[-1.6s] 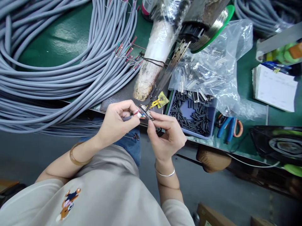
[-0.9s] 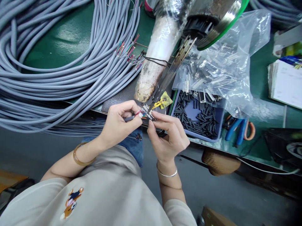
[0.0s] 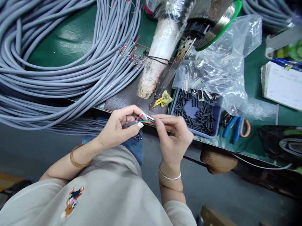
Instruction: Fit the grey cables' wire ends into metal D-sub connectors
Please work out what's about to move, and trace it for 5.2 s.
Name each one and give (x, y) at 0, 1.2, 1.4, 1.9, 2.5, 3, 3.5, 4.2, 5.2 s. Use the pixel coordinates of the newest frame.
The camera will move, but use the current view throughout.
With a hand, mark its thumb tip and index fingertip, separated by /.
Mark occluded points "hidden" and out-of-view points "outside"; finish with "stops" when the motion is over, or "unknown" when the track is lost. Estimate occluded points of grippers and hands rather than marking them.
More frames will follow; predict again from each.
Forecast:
metal D-sub connector: (150, 119) (141, 121) (148, 119) (147, 117) (141, 122) (146, 120) (142, 120) (143, 122) (145, 122)
grey cable with coloured wire ends: (134, 123) (127, 124) (132, 124) (135, 122) (127, 125) (133, 126) (129, 125) (130, 127) (128, 129)
left hand: (146, 126)/(145, 118) (131, 128)/(127, 128) (143, 128)/(137, 125) (144, 125)/(136, 123) (129, 131)/(129, 129) (139, 128)/(138, 128) (135, 125)/(132, 124) (137, 133)/(133, 129) (133, 129)/(146, 118)
right hand: (158, 121)/(158, 123) (144, 131)/(147, 134) (151, 126)/(153, 130) (153, 125)/(155, 127) (145, 130)/(148, 133) (150, 127)/(152, 130) (146, 127)/(147, 130) (147, 130)/(149, 133) (149, 125)/(150, 129)

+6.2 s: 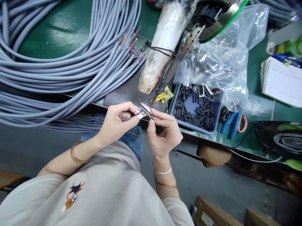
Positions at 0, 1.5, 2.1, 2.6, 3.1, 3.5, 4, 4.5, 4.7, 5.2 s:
metal D-sub connector: (146, 110) (150, 104) (151, 104) (151, 104) (148, 105) (150, 102) (149, 104) (151, 114) (147, 116) (141, 115)
grey cable with coloured wire ends: (135, 115) (137, 109) (137, 110) (136, 109) (137, 111) (137, 108) (136, 108) (136, 120) (133, 120) (129, 119)
thin solder wire strand: hidden hidden hidden hidden hidden hidden hidden (171, 100) (179, 103) (191, 111)
left hand: (145, 118)/(137, 118) (146, 111)/(141, 112) (147, 110)/(143, 112) (148, 110)/(142, 111) (148, 115)/(140, 114) (147, 110)/(140, 111) (147, 110)/(141, 111) (145, 122)/(142, 118) (144, 124)/(140, 120) (141, 122)/(133, 119)
right hand: (150, 121)/(151, 123) (153, 115)/(156, 119) (153, 114)/(155, 118) (150, 114)/(153, 118) (153, 114)/(154, 117) (152, 111)/(155, 115) (149, 113)/(151, 116) (160, 119)/(160, 119) (151, 125)/(150, 123) (201, 137)/(210, 131)

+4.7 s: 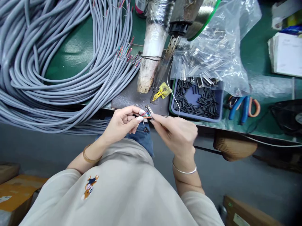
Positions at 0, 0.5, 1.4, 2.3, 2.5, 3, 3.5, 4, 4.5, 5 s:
metal D-sub connector: (149, 112) (144, 112) (148, 101) (149, 102) (150, 105) (152, 120) (152, 117) (145, 110) (149, 101) (150, 101)
grey cable with coloured wire ends: (137, 117) (134, 117) (136, 108) (136, 109) (136, 111) (137, 120) (139, 123) (136, 115) (137, 109) (137, 109)
thin solder wire strand: (175, 97) (183, 102) (160, 90) (162, 89) (163, 91) (166, 91) (166, 91) (163, 91) (165, 81) (164, 79)
left hand: (147, 119)/(144, 116) (144, 117)/(138, 116) (144, 105)/(144, 106) (144, 107)/(144, 107) (146, 110)/(143, 110) (148, 121)/(143, 116) (148, 122)/(145, 122) (148, 115)/(140, 115) (146, 106)/(144, 108) (146, 105)/(144, 108)
right hand: (154, 119)/(152, 117) (195, 123)/(201, 116) (154, 109)/(153, 113) (153, 111)/(152, 115) (155, 114)/(155, 118) (155, 116)/(158, 120) (159, 110)/(159, 111) (152, 117)/(152, 120) (154, 110)/(154, 114) (154, 110)/(153, 114)

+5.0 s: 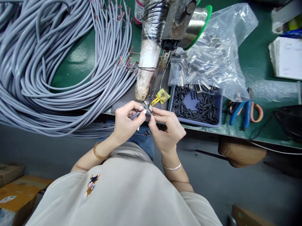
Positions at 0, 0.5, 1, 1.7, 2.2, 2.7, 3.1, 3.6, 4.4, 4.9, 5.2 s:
metal D-sub connector: (148, 107) (147, 110) (147, 111) (147, 107) (148, 107) (148, 116) (153, 122) (144, 117) (150, 126) (147, 117) (147, 114)
grey cable with coloured wire ends: (135, 115) (135, 119) (135, 120) (135, 115) (136, 114) (137, 123) (141, 131) (136, 127) (140, 131) (139, 123) (138, 123)
black heat-shrink sleeve: hidden hidden hidden hidden hidden hidden hidden hidden hidden (189, 101) (156, 122)
thin solder wire strand: (160, 87) (161, 88) (162, 88) (161, 87) (160, 86) (164, 93) (161, 95) (165, 104) hidden hidden hidden
left hand: (144, 111)/(142, 114) (145, 116)/(143, 117) (144, 118)/(145, 119) (142, 112)/(144, 114) (143, 111)/(145, 114) (145, 121)/(146, 123) (143, 130)/(142, 132) (139, 131)/(140, 127) (148, 134)/(143, 136) (146, 125)/(140, 128) (144, 122)/(139, 127)
right hand: (152, 116)/(151, 120) (154, 115)/(153, 120) (152, 118)/(152, 123) (152, 114)/(152, 120) (151, 113)/(151, 119) (151, 118)/(153, 122) (156, 121)/(158, 124) (143, 128)/(145, 134) (182, 104)/(185, 105) (190, 102)/(192, 103) (162, 123)/(161, 122)

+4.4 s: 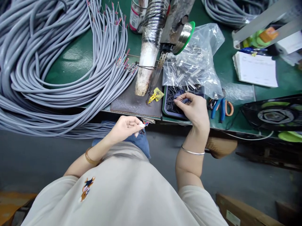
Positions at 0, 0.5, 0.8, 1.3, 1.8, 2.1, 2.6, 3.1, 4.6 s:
metal D-sub connector: (149, 121) (147, 112) (146, 110) (145, 109) (144, 110) (141, 112) (145, 118) (147, 113) (147, 101)
grey cable with coloured wire ends: (140, 126) (139, 118) (138, 118) (135, 119) (135, 121) (135, 125) (136, 127) (136, 120) (135, 108)
black heat-shrink sleeve: hidden (180, 99) (154, 117) (148, 118) (147, 120) (143, 123) (147, 127) hidden hidden
thin solder wire strand: hidden hidden hidden hidden hidden hidden hidden (162, 102) (159, 86)
left hand: (148, 127)/(143, 131) (146, 120)/(140, 123) (144, 117)/(138, 122) (142, 117)/(138, 122) (143, 120)/(140, 122) (142, 124)/(143, 121) (145, 128)/(145, 131) (145, 120)/(142, 123) (144, 108)/(141, 110)
right hand: (174, 101)/(177, 102) (181, 99)/(182, 101) (160, 117)/(158, 117) (150, 118)/(149, 121) (150, 120)/(150, 120) (145, 122)/(145, 127) (147, 117)/(143, 114) (159, 115)/(153, 111) (150, 109)/(150, 111)

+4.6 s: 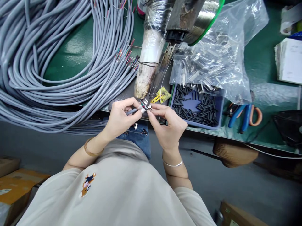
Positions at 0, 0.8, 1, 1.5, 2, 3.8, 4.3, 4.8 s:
metal D-sub connector: (146, 105) (146, 109) (146, 110) (146, 109) (146, 104) (130, 133) stops
grey cable with coloured wire ends: (133, 111) (133, 118) (133, 120) (132, 116) (132, 111) (99, 136) (100, 141) (100, 141)
grey cable with coloured wire ends: hidden hidden hidden hidden hidden hidden (103, 81) (49, 122)
thin solder wire strand: (162, 87) (160, 91) (162, 91) (164, 91) (160, 85) hidden (188, 127) (197, 139)
left hand: (143, 111)/(139, 113) (143, 116)/(141, 119) (141, 116)/(144, 118) (140, 113)/(140, 115) (140, 108)/(142, 110) (107, 128)/(102, 119) (111, 90)/(100, 85) (84, 180)/(95, 127)
right hand: (149, 113)/(149, 116) (151, 117)/(150, 120) (154, 116)/(153, 118) (158, 118)/(158, 117) (150, 111)/(149, 114) unknown

